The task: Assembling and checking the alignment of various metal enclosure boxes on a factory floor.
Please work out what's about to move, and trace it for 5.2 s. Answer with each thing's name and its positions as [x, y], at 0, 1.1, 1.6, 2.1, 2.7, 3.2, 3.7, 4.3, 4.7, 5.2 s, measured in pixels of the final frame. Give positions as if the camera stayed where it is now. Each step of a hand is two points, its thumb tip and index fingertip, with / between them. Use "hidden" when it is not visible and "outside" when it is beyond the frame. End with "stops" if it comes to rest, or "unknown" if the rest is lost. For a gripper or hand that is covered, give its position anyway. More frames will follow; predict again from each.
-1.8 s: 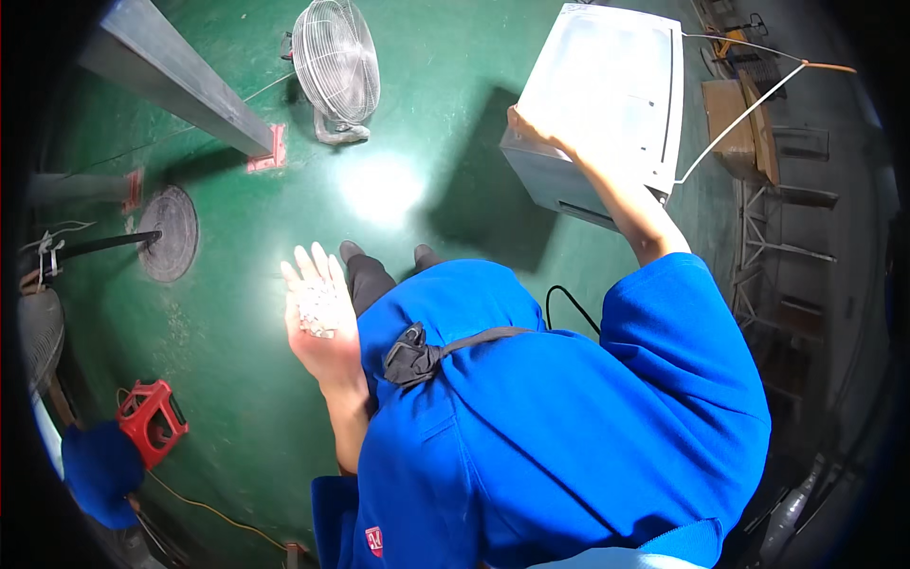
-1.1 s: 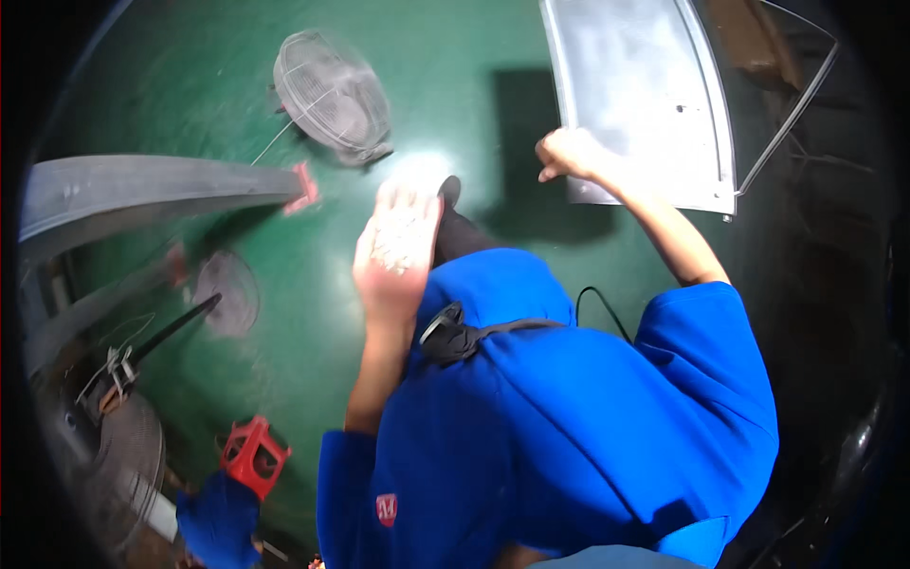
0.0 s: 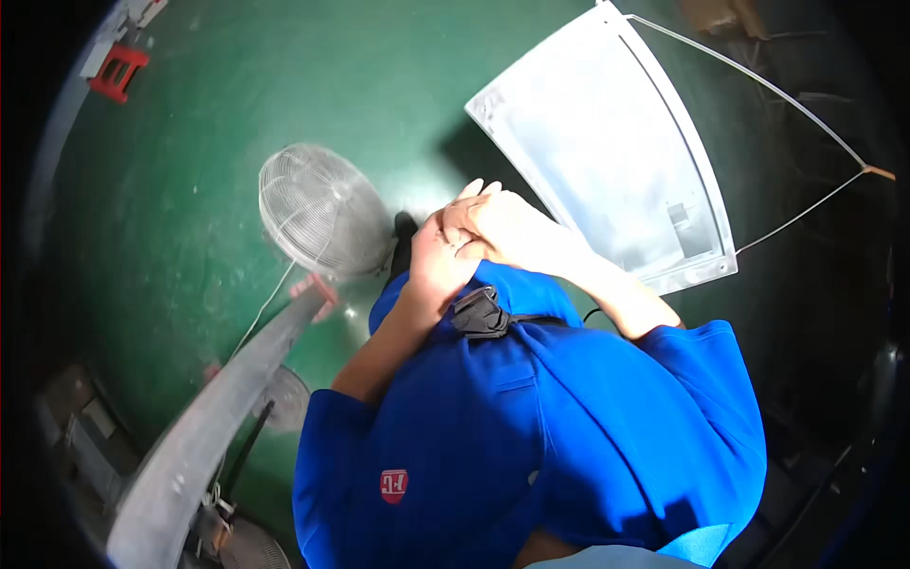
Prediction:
handful of small grey plugs: [454, 236] [371, 159] [372, 155] [366, 159] [370, 153] [397, 127] [414, 134] [431, 142] [442, 147] [414, 143]
grey metal enclosure box: [609, 154] [609, 154] [613, 164] [619, 155] [606, 140] [572, 77] [572, 77] [623, 160] [619, 152] [618, 144]
left hand: [449, 210]/[479, 185] [360, 135]/[385, 117] [361, 132]/[386, 113] [353, 136]/[380, 116] [355, 133]/[385, 109] [381, 104]/[416, 87] [399, 102]/[425, 91] unknown
right hand: [462, 256]/[464, 239] [489, 176]/[489, 166] [502, 146]/[505, 135] [510, 105]/[516, 94] [497, 70]/[508, 59] [407, 113]/[399, 104] [405, 118]/[408, 109] [679, 59]/[680, 54] [665, 47]/[668, 51] [656, 54]/[663, 45]

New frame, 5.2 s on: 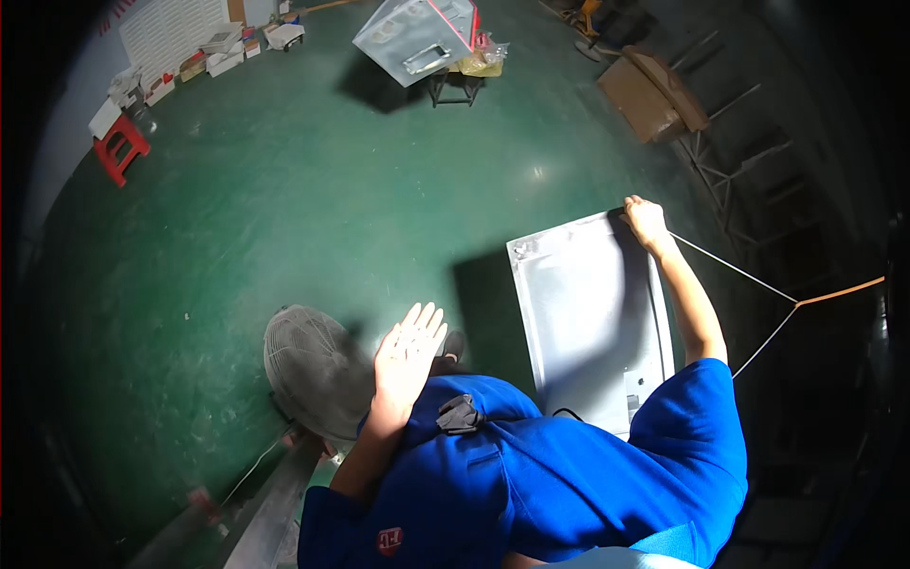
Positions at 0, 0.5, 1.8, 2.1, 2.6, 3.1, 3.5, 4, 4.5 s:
handful of small grey plugs: [408, 349] [406, 257] [368, 86] [366, 71] [377, 34] [366, 26] [367, 21] [367, 17] [355, 21]
grey metal enclosure box: [590, 316] [466, 29] stops
large grey metal enclosure with red-taped rim: [415, 36] [415, 36] [415, 36] [415, 36] [415, 36] [425, 31] [417, 26] [398, 3] [398, 3]
left hand: [398, 324]/[421, 301] [387, 233]/[416, 211] [362, 70]/[380, 72] [361, 63]/[376, 59] [373, 26]/[388, 27] [367, 17]/[384, 23] [369, 12]/[388, 17] [368, 8]/[388, 12] [360, 19]/[378, 14]
right hand: [626, 218]/[632, 207] [481, 204]/[482, 190] [433, 35]/[435, 37] [442, 21]/[442, 21] [441, 23]/[442, 23] [444, 24]/[447, 25] [454, 22]/[454, 23] [393, 3]/[395, 3] [346, 15]/[349, 12]

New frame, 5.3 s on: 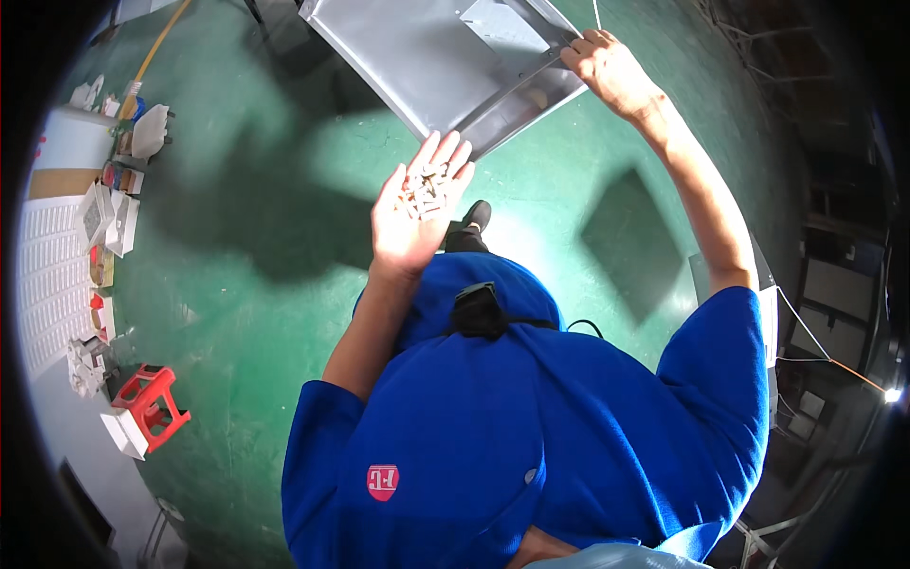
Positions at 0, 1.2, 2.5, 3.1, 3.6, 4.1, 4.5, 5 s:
handful of small grey plugs: [424, 192] [393, 173] [337, 205] [278, 171] [241, 151] [178, 136] [171, 68] outside
large grey metal enclosure with red-taped rim: [448, 60] [462, 51] [461, 27] [461, 27] [432, 42] [489, 50] stops
left hand: [402, 163]/[439, 133] [371, 157]/[393, 128] [294, 194]/[323, 145] [278, 155]/[291, 115] [225, 149]/[225, 122] [166, 135]/[172, 110] [154, 67]/[178, 40] outside
right hand: [580, 63]/[576, 56] [456, 107]/[453, 103] [471, 130]/[481, 120] [303, 185]/[288, 180] [284, 31]/[282, 30] [311, 36]/[316, 32] [324, 9]/[330, 3] outside

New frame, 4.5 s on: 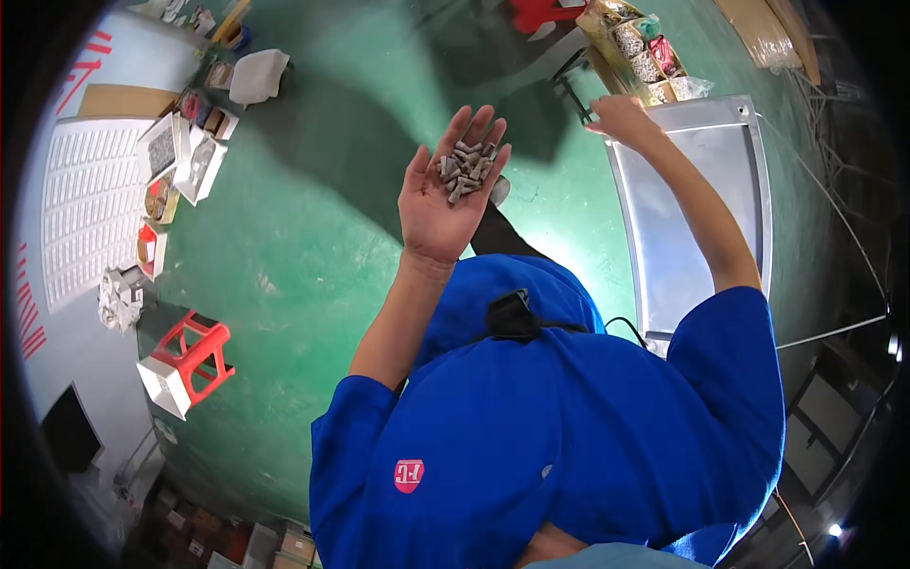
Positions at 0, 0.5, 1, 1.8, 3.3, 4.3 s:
handful of small grey plugs: [466, 169] [559, 55] [581, 30] [592, 45] hidden hidden
large grey metal enclosure with red-taped rim: [690, 220] [690, 220] [665, 218] [642, 236] [639, 222] [639, 222]
left hand: [431, 143]/[470, 110] [540, 48]/[570, 35] [581, 16]/[600, 20] [594, 30]/[611, 40] [609, 148]/[602, 149] [658, 425]/[641, 437]
right hand: [597, 124]/[604, 120] [557, 75]/[561, 67] [765, 121]/[766, 120] [752, 183]/[753, 179] [682, 151]/[695, 177] [648, 394]/[641, 379]

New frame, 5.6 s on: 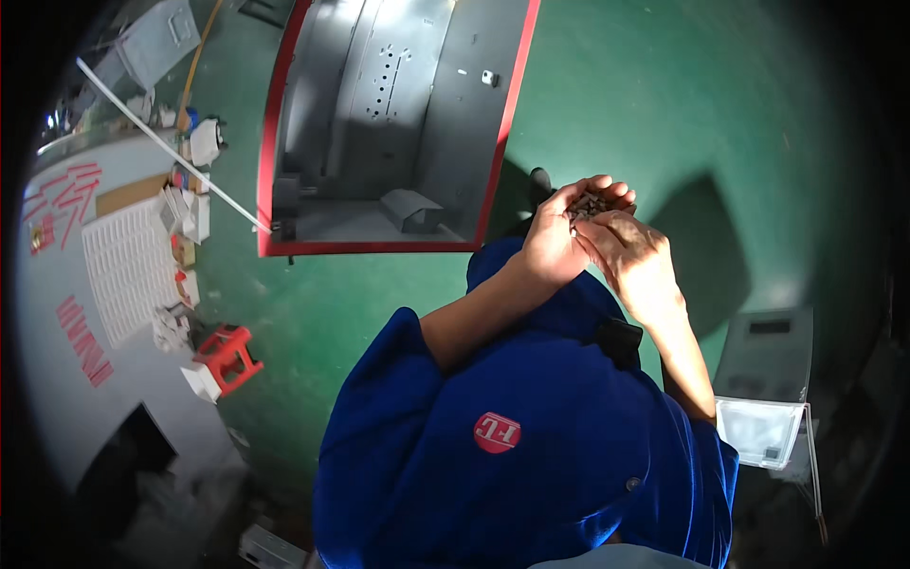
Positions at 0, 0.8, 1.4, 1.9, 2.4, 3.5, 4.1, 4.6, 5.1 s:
handful of small grey plugs: [587, 209] outside outside outside hidden hidden hidden hidden hidden
large grey metal enclosure with red-taped rim: [391, 121] [391, 121] [391, 121] [391, 121] [391, 121] [397, 115] [407, 133] [428, 143] [445, 154]
left hand: [580, 179]/[606, 182] outside outside outside outside [418, 56]/[447, 46] [422, 60]/[441, 51] [429, 61]/[450, 46] [420, 62]/[440, 41]
right hand: [591, 243]/[588, 224] outside outside outside outside [384, 9]/[379, 8] [378, 30]/[373, 28] [393, 120]/[392, 127] [423, 148]/[427, 150]

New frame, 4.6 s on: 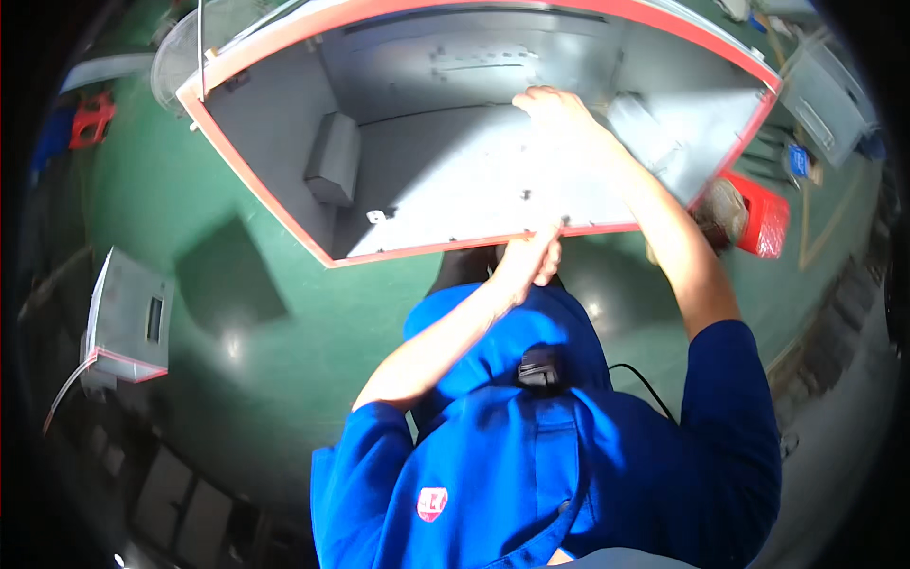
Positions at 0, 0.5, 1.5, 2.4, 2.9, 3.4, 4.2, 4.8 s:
large grey metal enclosure with red-taped rim: [469, 135] [438, 143] [488, 124] stops
left hand: [555, 222]/[550, 256] [562, 215]/[563, 257] [492, 234]/[542, 185] [671, 282]/[657, 303] [644, 242]/[631, 259] [664, 259]/[655, 281] [673, 274]/[673, 293] [631, 301]/[629, 318]
right hand: [535, 117]/[528, 108] [486, 108]/[482, 109] [572, 209]/[563, 194] [686, 355]/[686, 348] [735, 325]/[734, 323] [745, 237]/[743, 238] [734, 208]/[728, 208] [752, 236]/[749, 234]

